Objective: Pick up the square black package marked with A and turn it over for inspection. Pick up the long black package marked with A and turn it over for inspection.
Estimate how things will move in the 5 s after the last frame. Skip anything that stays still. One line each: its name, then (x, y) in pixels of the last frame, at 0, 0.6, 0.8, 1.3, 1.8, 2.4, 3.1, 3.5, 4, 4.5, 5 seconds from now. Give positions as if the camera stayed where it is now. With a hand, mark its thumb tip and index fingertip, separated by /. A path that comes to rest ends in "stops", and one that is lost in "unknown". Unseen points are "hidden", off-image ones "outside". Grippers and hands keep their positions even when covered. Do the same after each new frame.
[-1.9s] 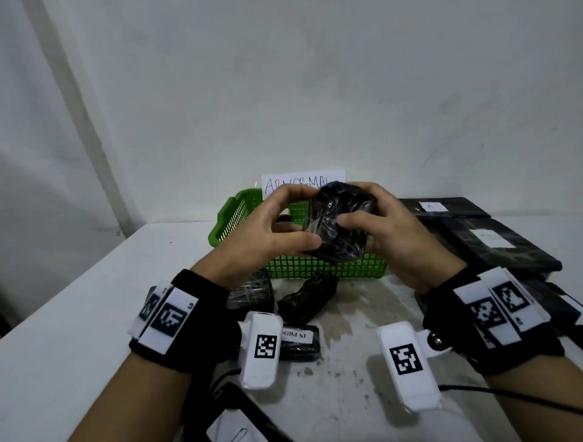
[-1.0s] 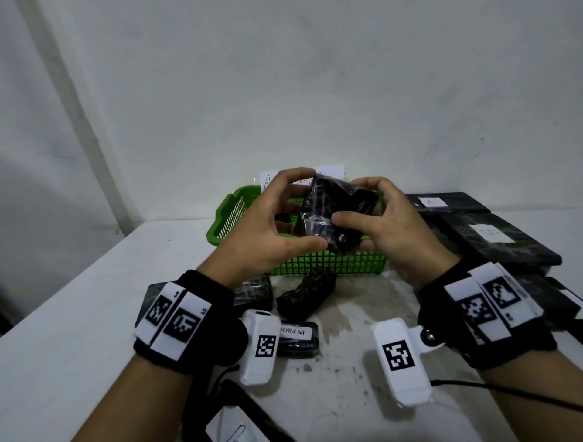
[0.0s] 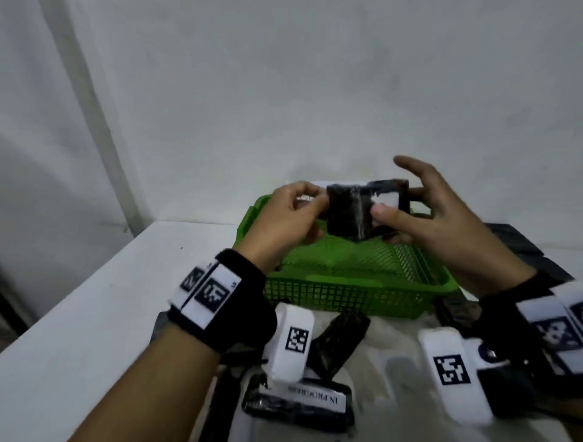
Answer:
square black package marked A: (366, 211) (334, 217) (331, 224) (332, 235) stops
long black package with red A label: (258, 331) (258, 331) (258, 331) (258, 331) (258, 331) (208, 327) (377, 210) (389, 218) (380, 221) (393, 226) (388, 244)
left hand: (325, 194)/(329, 199) (261, 174)/(263, 177) (257, 179)/(260, 181) (259, 168)/(262, 170) (217, 202)/(219, 207) (154, 304)/(150, 304) (304, 248)/(296, 230) (354, 224)/(329, 195) (348, 222)/(321, 200) (322, 187)/(338, 197) (360, 232)/(340, 224)
right hand: (379, 207)/(391, 154) (345, 226)/(337, 200) (339, 230)/(338, 208) (341, 223)/(347, 200) (249, 286)/(264, 277) (233, 364)/(234, 297) (421, 224)/(420, 208) (428, 229)/(446, 197) (413, 229)/(441, 209) (473, 212)/(443, 199) (431, 240)/(465, 243)

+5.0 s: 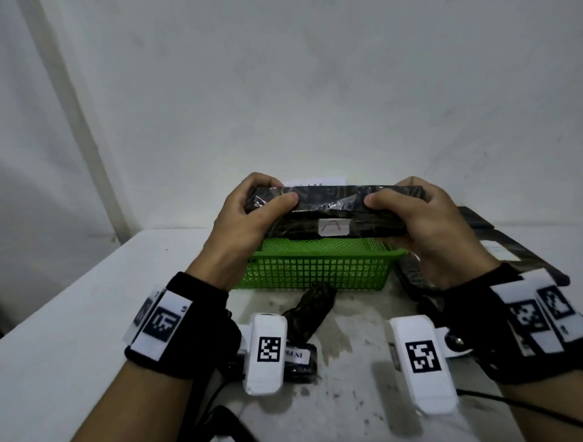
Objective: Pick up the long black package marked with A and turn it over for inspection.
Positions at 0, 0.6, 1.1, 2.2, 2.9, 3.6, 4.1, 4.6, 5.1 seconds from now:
long black package with red A label: (334, 211) (326, 195) (335, 201) (356, 209) (339, 219) (357, 231) (316, 242) (314, 221) (360, 237)
left hand: (301, 194)/(287, 191) (277, 191)/(270, 167) (302, 206)/(275, 178) (311, 208)/(302, 202) (306, 218)/(282, 182) (307, 174)/(336, 182) (307, 197)/(337, 217) (312, 183)/(324, 198) (362, 260)/(349, 218)
right hand: (361, 198)/(389, 197) (365, 178)/(369, 177) (365, 201)/(383, 171) (388, 205)/(422, 189) (363, 219)/(386, 182) (371, 224)/(369, 184) (334, 251)/(320, 193) (323, 249)/(319, 193) (360, 221)/(366, 171)

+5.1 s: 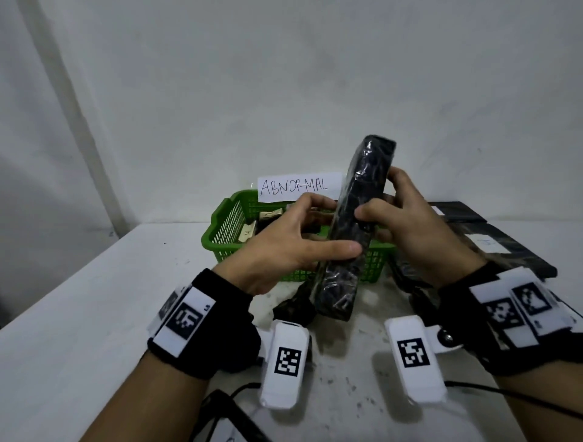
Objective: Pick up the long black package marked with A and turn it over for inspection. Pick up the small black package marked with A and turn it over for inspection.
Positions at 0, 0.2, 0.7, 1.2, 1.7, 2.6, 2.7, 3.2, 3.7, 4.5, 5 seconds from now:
long black package with red A label: (354, 228) (344, 227) (346, 180) (336, 201) (341, 190) (344, 180) (340, 193) (307, 168) (311, 179) (294, 224) (291, 232)
left hand: (356, 249)/(344, 209) (350, 254)/(337, 207) (325, 223)/(330, 172) (309, 175)/(328, 181) (331, 231)/(330, 184) (317, 224)/(316, 161) (324, 225)/(318, 165) (323, 214)/(294, 160) (232, 146)/(230, 139) (249, 178)/(251, 187) (252, 185)/(255, 187)
right hand: (354, 212)/(360, 165) (345, 213)/(365, 150) (364, 179)/(358, 142) (347, 201)/(360, 180) (358, 180)/(369, 155) (358, 195)/(344, 150) (349, 205)/(347, 161) (336, 207)/(342, 144) (334, 226)/(336, 168) (314, 236)/(316, 222) (304, 244)/(300, 232)

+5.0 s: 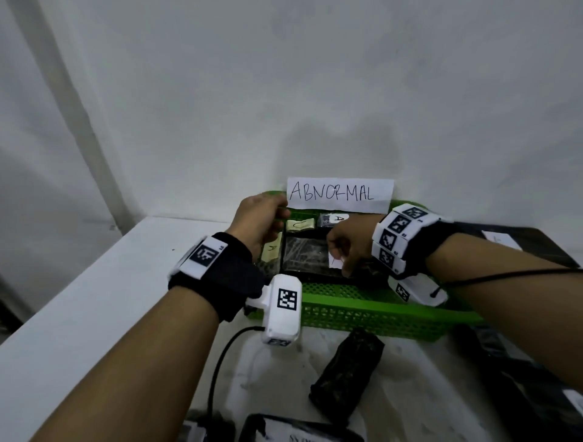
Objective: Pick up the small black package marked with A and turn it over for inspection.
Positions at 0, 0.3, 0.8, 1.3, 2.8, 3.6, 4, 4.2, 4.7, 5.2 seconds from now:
long black package with red A label: (328, 260) (361, 275) stops
small black package with blue A label: (347, 375) (347, 375) (346, 373) (394, 350) (413, 263) (410, 279) (408, 287) (407, 290) (404, 289) (406, 282)
left hand: (285, 198)/(289, 203) (296, 190)/(300, 201) (339, 282)/(332, 300) (353, 377)/(344, 338) (396, 282)/(390, 259) (407, 298)/(397, 296) (411, 314)/(402, 280) (402, 314)/(399, 276) (397, 297)/(395, 282) (400, 306)/(384, 270)
right hand: (343, 274)/(338, 257) (355, 227)/(351, 222) (369, 396)/(330, 342) (413, 369)/(406, 390) (438, 287)/(446, 254) (427, 303)/(446, 293) (431, 310)/(445, 288) (432, 326)/(450, 298) (436, 295)/(437, 285) (422, 305)/(450, 274)

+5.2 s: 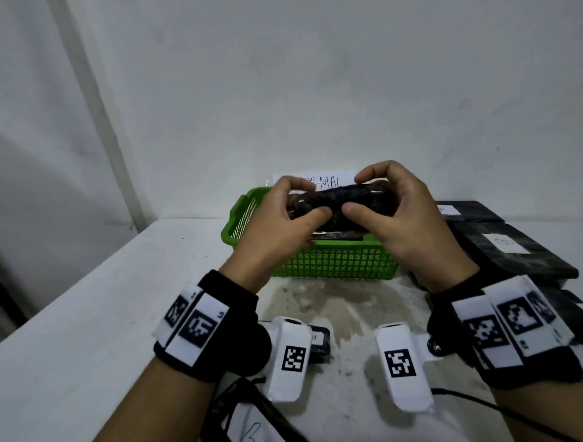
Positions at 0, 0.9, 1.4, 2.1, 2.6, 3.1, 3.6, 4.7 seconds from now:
small black package with blue A label: (343, 207) (353, 213) (345, 214) (363, 196) (366, 202) (361, 201) (369, 208) (340, 207)
left hand: (330, 207)/(320, 189) (336, 197)/(334, 198) (327, 207)/(320, 181) (352, 207)/(346, 181) (342, 196)/(353, 219) (339, 223)/(346, 203) (353, 228)/(346, 205) (321, 199)/(318, 192)
right hand: (343, 206)/(355, 183) (352, 210)/(351, 181) (344, 204)/(351, 191) (360, 185)/(342, 174) (354, 214)/(356, 164) (361, 195)/(349, 167) (356, 204)/(360, 176) (352, 208)/(360, 185)

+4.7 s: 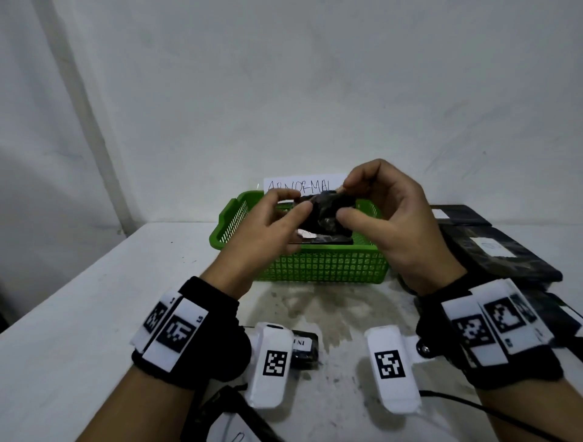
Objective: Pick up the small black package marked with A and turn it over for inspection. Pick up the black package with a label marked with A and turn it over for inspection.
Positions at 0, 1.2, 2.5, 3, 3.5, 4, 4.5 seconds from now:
small black package with blue A label: (326, 211) (336, 219) (356, 191) (359, 212) (362, 232) stops
left hand: (308, 203)/(305, 196) (329, 238)/(329, 177) (324, 129)/(326, 129) (339, 219)/(339, 230) (336, 189)/(336, 199) (287, 178)/(300, 189) (165, 296)/(166, 313)
right hand: (338, 213)/(345, 190) (340, 208)/(338, 204) (360, 210)/(354, 180) unknown

